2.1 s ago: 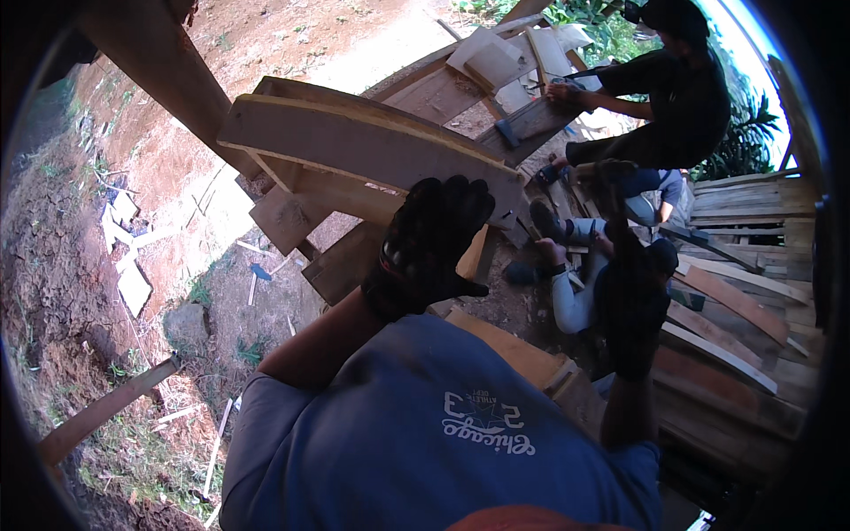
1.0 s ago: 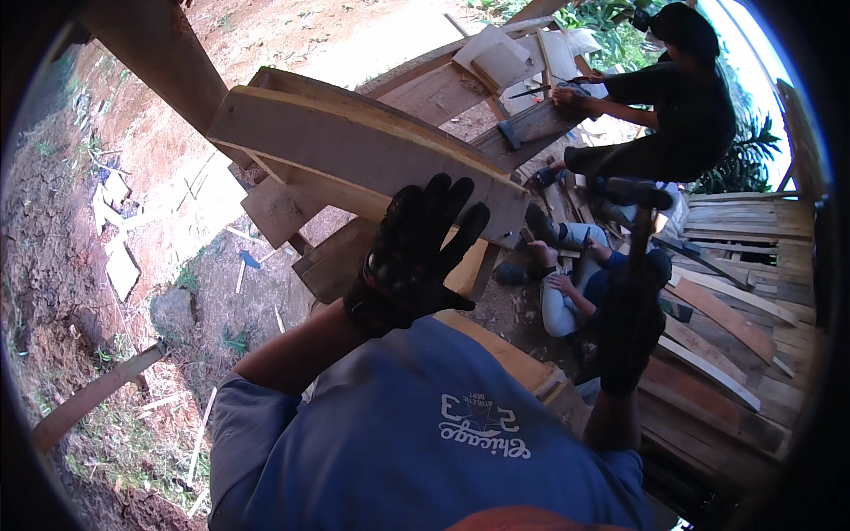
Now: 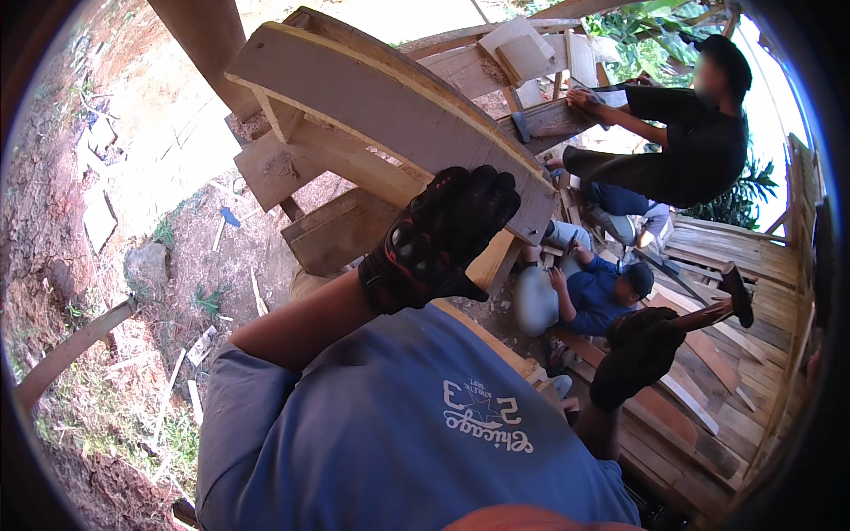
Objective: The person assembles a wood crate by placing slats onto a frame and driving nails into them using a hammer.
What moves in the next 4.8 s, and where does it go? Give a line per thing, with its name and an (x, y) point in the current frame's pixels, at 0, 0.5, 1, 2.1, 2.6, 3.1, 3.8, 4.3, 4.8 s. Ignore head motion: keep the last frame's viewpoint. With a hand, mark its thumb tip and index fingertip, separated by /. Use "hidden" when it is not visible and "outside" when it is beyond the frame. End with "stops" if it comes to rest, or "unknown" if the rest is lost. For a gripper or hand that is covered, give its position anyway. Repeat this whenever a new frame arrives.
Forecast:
slatted wooden crate: (388, 149) (387, 144) (388, 142) (391, 153) (395, 145) (448, 120) (486, 179) (470, 198) (440, 145)
hammer with wooden handle: (707, 315) (599, 282) (603, 284) (567, 289) (564, 283) (419, 289) (408, 295) (396, 300) (382, 305)
left hand: (488, 290)/(517, 201) (485, 292)/(517, 203) (481, 296)/(511, 203) (486, 289)/(515, 206) (489, 294)/(516, 205) (498, 267)/(526, 163) (454, 217)/(509, 166) (445, 176)/(526, 135) (494, 148)/(536, 96)
right hand: (598, 312)/(611, 291) (565, 268)/(580, 245) (571, 293)/(585, 268) (555, 337)/(564, 331) (562, 323)/(561, 324) (420, 296)/(422, 303) (403, 303)/(397, 307) (352, 322)/(346, 325) (374, 314)/(369, 319)

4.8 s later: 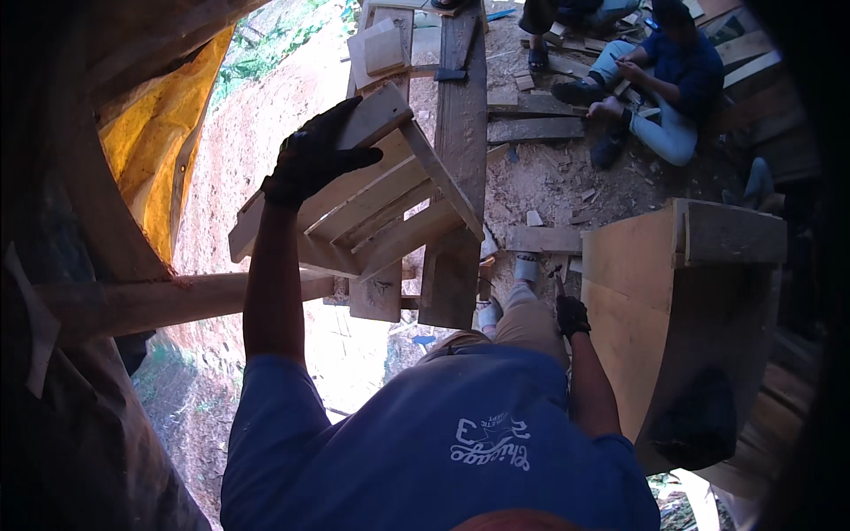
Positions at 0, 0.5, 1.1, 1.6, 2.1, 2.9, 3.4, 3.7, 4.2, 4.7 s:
slatted wooden crate: (365, 199) (382, 191) (396, 170) (366, 168) (365, 166) (385, 167) (401, 165) (393, 172) (389, 182) (397, 172)
hammer with wooden handle: (559, 285) (581, 271) (578, 288) (589, 305) (519, 181) (466, 170) (466, 161) (509, 193) (577, 296) (661, 309)
left hand: (380, 157)/(355, 99) (340, 167)/(307, 136) (317, 124)/(311, 113) (297, 111)/(302, 107) (289, 113)/(291, 109) (330, 113)/(332, 111) (377, 151)/(367, 138) (392, 247)/(378, 242) (402, 241)/(389, 238) (403, 236)/(395, 233)
right hand: (559, 298)/(561, 306) (586, 281)/(587, 294) (582, 297)/(583, 310) (586, 330)/(590, 328) (494, 222)/(525, 218) (469, 211)/(479, 202) (456, 198)/(477, 193) (501, 224)/(514, 219) (574, 307)/(578, 319) (647, 336)/(648, 336)

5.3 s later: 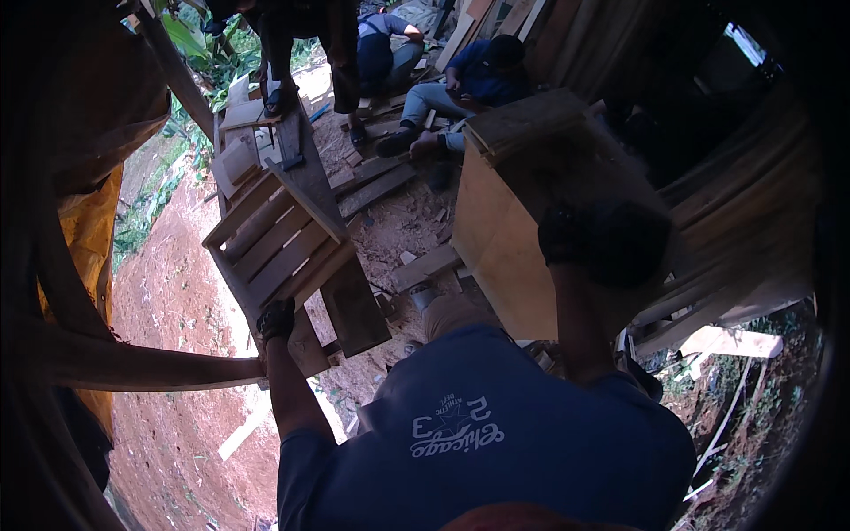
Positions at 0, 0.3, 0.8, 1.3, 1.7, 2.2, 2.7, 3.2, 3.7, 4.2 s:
hammer with wooden handle: (543, 205) (557, 206) (560, 205) hidden hidden hidden hidden hidden hidden hidden
narrow wooden plank: (531, 119) (531, 119) (531, 119) (531, 119) (532, 115) (569, 79) (342, 266) (301, 318) (221, 327) (233, 299)
left hand: (294, 296)/(286, 300) (293, 294)/(284, 298) (297, 292)/(284, 295) (320, 305)/(302, 304) (323, 307)/(306, 304) (321, 307)/(303, 303) (393, 329)/(343, 288) (344, 372)/(321, 358) (248, 347)/(253, 343) (249, 312)/(250, 313)
right hand: (576, 210)/(582, 220) (573, 220)/(574, 229) (523, 227)/(542, 211) (480, 128)/(480, 99) (458, 94)/(451, 68) (559, 105)/(573, 74) (376, 220)/(371, 147) (356, 280)/(350, 251) (473, 299)/(480, 292) (493, 303)/(503, 308)

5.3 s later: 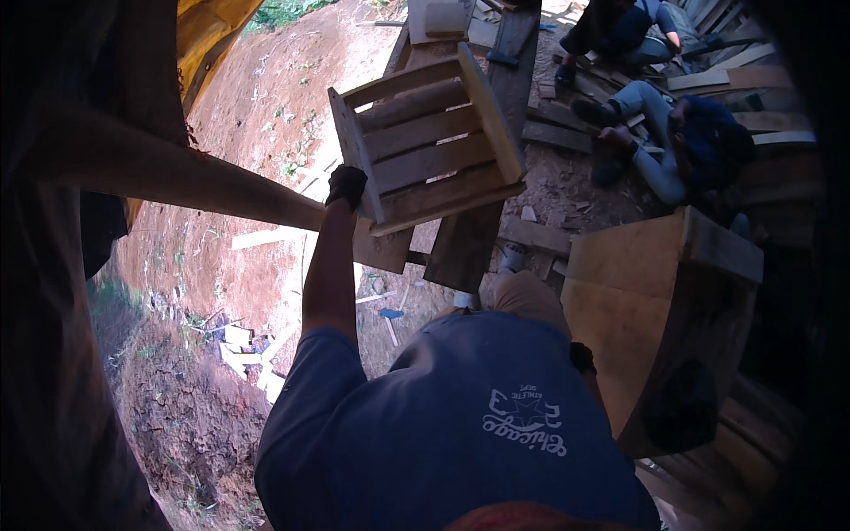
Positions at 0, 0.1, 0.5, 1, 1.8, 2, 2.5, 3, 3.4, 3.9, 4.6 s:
narrow wooden plank: (355, 157) (354, 156) (354, 157) (354, 155) (353, 142) (406, 165) (450, 209) (452, 207) (447, 214) (443, 209) (446, 206)
left hand: (358, 176)/(357, 176) (357, 178)/(358, 176) (361, 177)/(358, 176) (364, 174)/(357, 175) (361, 174)/(346, 167) (379, 208)/(375, 184) (419, 227)/(435, 208) (415, 228)/(408, 196) (383, 264)/(360, 250) (403, 237)/(372, 226) (372, 212)/(372, 220)
right hand: (569, 350)/(570, 352) (569, 349)/(570, 351) (569, 347)/(571, 353) (570, 354)/(572, 352) (571, 348)/(573, 350) (573, 305)/(578, 297) (524, 194)/(519, 180) (514, 180)/(510, 186) (522, 175)/(513, 185) (535, 164)/(519, 177) (504, 184)/(517, 185)

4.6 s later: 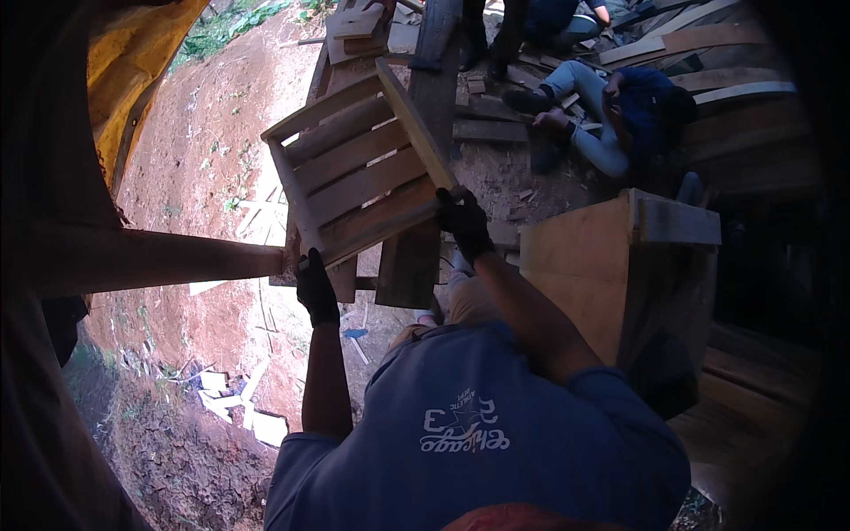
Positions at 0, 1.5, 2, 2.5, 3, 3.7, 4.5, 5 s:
narrow wooden plank: (382, 232) (574, 262) (703, 254) (697, 246) (727, 252) (771, 226) (746, 234) (677, 224)
wide wooden plank: hidden (674, 208) (674, 208) (674, 208) (701, 221) (717, 180) (680, 84) (427, 138)
left hand: (312, 251)/(314, 257) (483, 275)/(467, 232) (644, 191)/(649, 171) (680, 220)/(671, 200) (702, 227)/(693, 206) (711, 189)/(715, 169) (697, 110)/(682, 98) (426, 130)/(417, 131)
right hand: (438, 199)/(451, 195) (564, 273)/(582, 254) (691, 260)/(692, 257) (688, 247)/(678, 243) (705, 253)/(704, 253) (716, 222)/(730, 228) (715, 228)/(712, 231) (681, 219)/(672, 227)

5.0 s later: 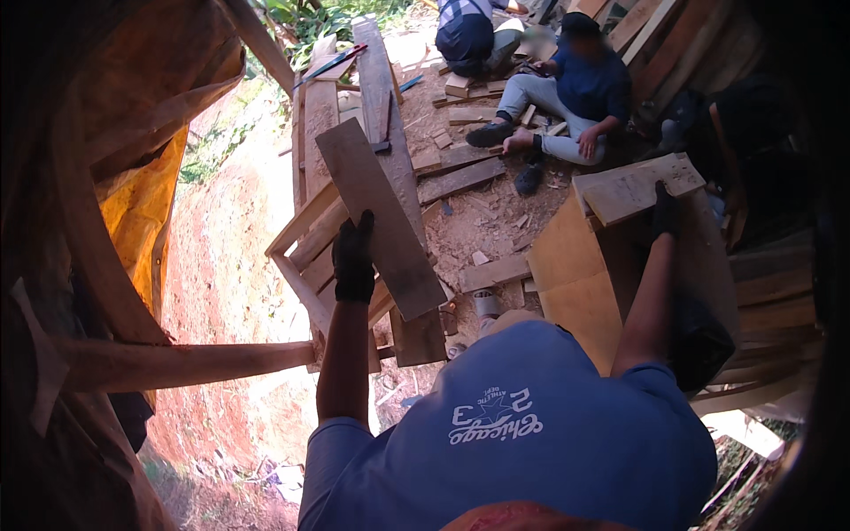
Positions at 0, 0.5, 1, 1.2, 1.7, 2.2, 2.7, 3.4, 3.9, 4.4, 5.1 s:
wide wooden plank: (381, 219) (303, 312) (300, 293) (302, 292) (304, 294) (304, 294) (316, 276) (622, 232) (639, 214) (645, 219) (686, 260)
grayish wooden plank: (584, 183) (584, 183) (584, 183) (584, 183) (584, 183) (584, 183) (584, 183) (584, 183) (584, 183) (584, 183) (645, 181)
left hand: (367, 217)/(368, 218) (292, 306)/(288, 319) (289, 285)/(281, 294) (292, 283)/(281, 293) (291, 287)/(288, 292) (294, 286)/(285, 294) (311, 274)/(305, 277) (528, 248)/(531, 236) (469, 285)/(472, 280) (579, 214)/(575, 189) (602, 231)/(596, 172)
right hand: (656, 179)/(655, 191) (659, 180)/(662, 160) (555, 314)/(568, 295) (547, 332)/(559, 318) (540, 333)/(552, 321) (529, 334)/(542, 319) (504, 323)/(516, 304) (636, 240)/(638, 230) (659, 211)/(658, 216) (647, 212)/(653, 214) (700, 250)/(695, 254)

